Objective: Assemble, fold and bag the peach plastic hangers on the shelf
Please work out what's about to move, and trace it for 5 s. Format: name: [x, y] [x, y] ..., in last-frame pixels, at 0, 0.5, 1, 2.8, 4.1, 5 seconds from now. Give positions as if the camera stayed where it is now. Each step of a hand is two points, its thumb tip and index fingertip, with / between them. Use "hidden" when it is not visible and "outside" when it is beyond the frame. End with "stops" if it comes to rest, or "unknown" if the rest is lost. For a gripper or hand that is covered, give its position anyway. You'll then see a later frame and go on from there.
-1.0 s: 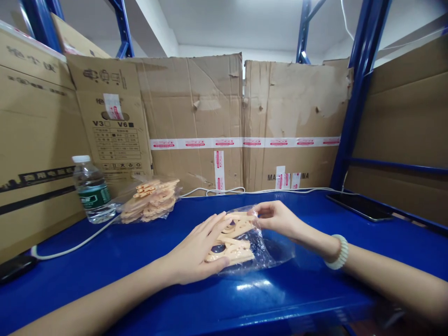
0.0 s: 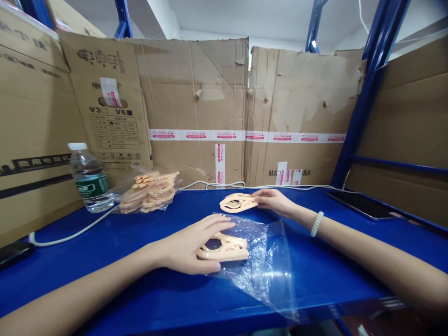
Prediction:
clear plastic bag: [251, 257] [250, 246] [254, 244] [139, 168] [145, 173] [145, 173]
peach folding hanger: [224, 248] [226, 246] [226, 246] [243, 189] [231, 193] [233, 226]
peach folding hanger: [237, 205] [227, 200] stops
peach folding hanger: [242, 200] [233, 192] stops
left hand: [215, 266]/[236, 226] [222, 258]/[237, 219] [225, 253]/[236, 215] [127, 154]/[129, 148] [229, 193]/[231, 184] [238, 234]/[240, 211]
right hand: [253, 200]/[251, 197] [275, 226]/[263, 238] [243, 248]/[232, 234] [255, 192]/[251, 184] [243, 195]/[240, 190] [242, 215]/[243, 223]

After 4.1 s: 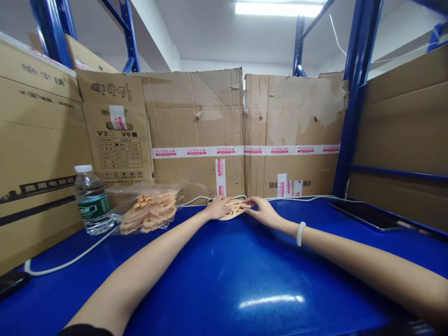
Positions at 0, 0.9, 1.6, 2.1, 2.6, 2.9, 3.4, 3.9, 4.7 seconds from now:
peach folding hanger: [233, 208] [237, 244] [223, 234] [229, 259] [223, 278] [222, 280] [217, 266] [222, 253] [232, 254]
peach hanger end piece: hidden hidden hidden hidden hidden hidden [280, 205] [273, 227] [273, 231]
left hand: [232, 208]/[232, 198] [243, 253]/[244, 227] [220, 224]/[214, 225] [240, 246]/[235, 250] [242, 252]/[245, 257] [239, 250]/[237, 268] [240, 239]/[240, 251] [218, 218]/[230, 225] [240, 244]/[240, 241]
right hand: [245, 210]/[242, 204] [246, 232]/[247, 240] [256, 227]/[257, 231] [248, 238]/[249, 232] [251, 245]/[245, 250] [254, 251]/[246, 256] [267, 213]/[260, 219] [273, 234]/[265, 212] [246, 283]/[245, 278]

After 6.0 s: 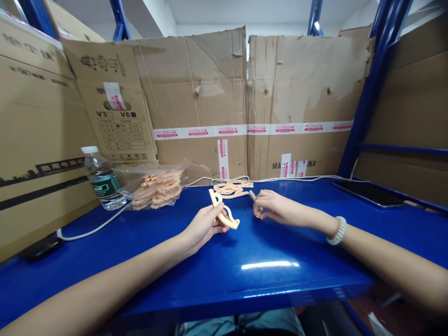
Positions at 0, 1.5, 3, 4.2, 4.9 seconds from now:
peach folding hanger: [223, 211] [228, 211] [227, 207] [215, 244] [222, 228]
peach hanger end piece: hidden hidden hidden [242, 222] [273, 199]
left hand: [223, 203]/[226, 213] [235, 211]/[232, 205] [229, 208]/[232, 205] [234, 220]/[229, 227] [224, 205]/[224, 207]
right hand: [259, 214]/[260, 218] [255, 221]/[239, 210] [253, 198]/[253, 194] [243, 225]/[255, 236] [271, 200]/[266, 203]

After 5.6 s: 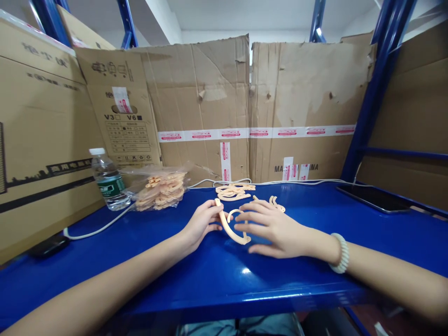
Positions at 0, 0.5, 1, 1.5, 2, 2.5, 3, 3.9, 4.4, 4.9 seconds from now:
peach folding hanger: [230, 227] [235, 226] [222, 227] [221, 217] [229, 217] [225, 212] stops
peach folding hanger: [233, 196] [233, 196] [233, 196] [233, 196] [233, 196] [233, 196] [233, 196] [233, 196] [235, 194] [239, 184]
peach hanger hook: hidden hidden [247, 226] [252, 205] [246, 212] stops
left hand: [226, 206]/[223, 208] [236, 221]/[239, 206] [241, 237]/[239, 241] [237, 227]/[238, 225] [234, 228]/[237, 228] [230, 226]/[234, 227] [227, 223]/[230, 225] [227, 208]/[229, 205] [235, 201]/[232, 197] [237, 192]/[234, 191]
right hand: [251, 245]/[238, 230] [249, 237]/[246, 231] [245, 248]/[245, 242] [252, 215]/[247, 215] [248, 217]/[241, 215] [280, 216]/[273, 211] [280, 212]/[277, 212] [257, 212]/[247, 213] [269, 193]/[261, 196] [268, 189]/[263, 183]

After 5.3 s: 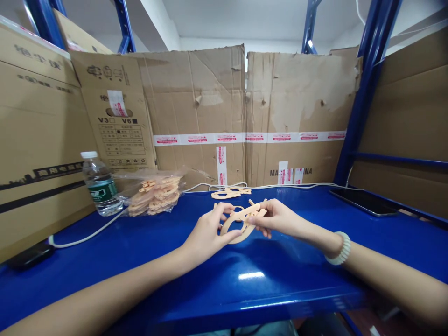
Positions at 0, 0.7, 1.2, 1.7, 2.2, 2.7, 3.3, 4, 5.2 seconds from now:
peach folding hanger: [242, 223] [232, 213] [229, 210] [232, 213] [227, 242] [225, 244] [226, 251] [226, 252] [227, 236]
peach hanger end piece: hidden hidden hidden hidden hidden hidden [274, 225] [281, 236] [269, 206]
left hand: [241, 230]/[237, 212] [227, 206]/[226, 211] [223, 200]/[221, 206] [230, 209]/[226, 217] [245, 224]/[237, 228] [245, 225]/[240, 240] [244, 227]/[240, 244] [247, 225]/[239, 241] [230, 213]/[239, 205]
right hand: [245, 220]/[248, 224] [251, 207]/[256, 212] [253, 203]/[255, 210] [255, 205]/[259, 204] [246, 222]/[245, 219] [245, 223]/[245, 226] [256, 225]/[246, 233] [259, 226]/[249, 232] [248, 256]/[239, 248]

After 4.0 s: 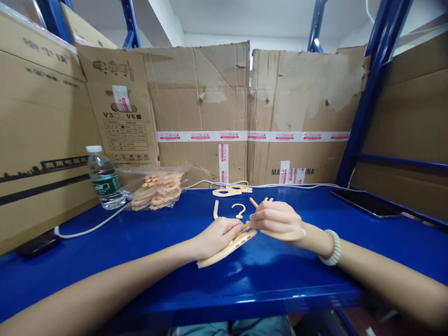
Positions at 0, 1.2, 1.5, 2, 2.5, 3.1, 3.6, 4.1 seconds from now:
peach folding hanger: [227, 248] [229, 232] [227, 228] [228, 229] [231, 228] [224, 217] [216, 215] [219, 219]
peach hanger end piece: [281, 234] [270, 204] [270, 204] [270, 204] [270, 204] hidden hidden hidden
curved peach hanger arm: hidden hidden hidden hidden hidden [259, 202] [276, 197] [254, 208]
left hand: [248, 222]/[240, 239] [231, 210]/[240, 203] [212, 189]/[236, 201] [208, 188]/[233, 203] [229, 200]/[235, 206] [228, 206]/[226, 219] [218, 202]/[216, 214] [216, 206]/[218, 218]
right hand: [260, 223]/[250, 230] [249, 252]/[240, 245] [244, 252]/[240, 250] [240, 255]/[239, 254] [240, 254]/[240, 254] [246, 232]/[246, 230] [258, 212]/[256, 213] [256, 219]/[252, 221]

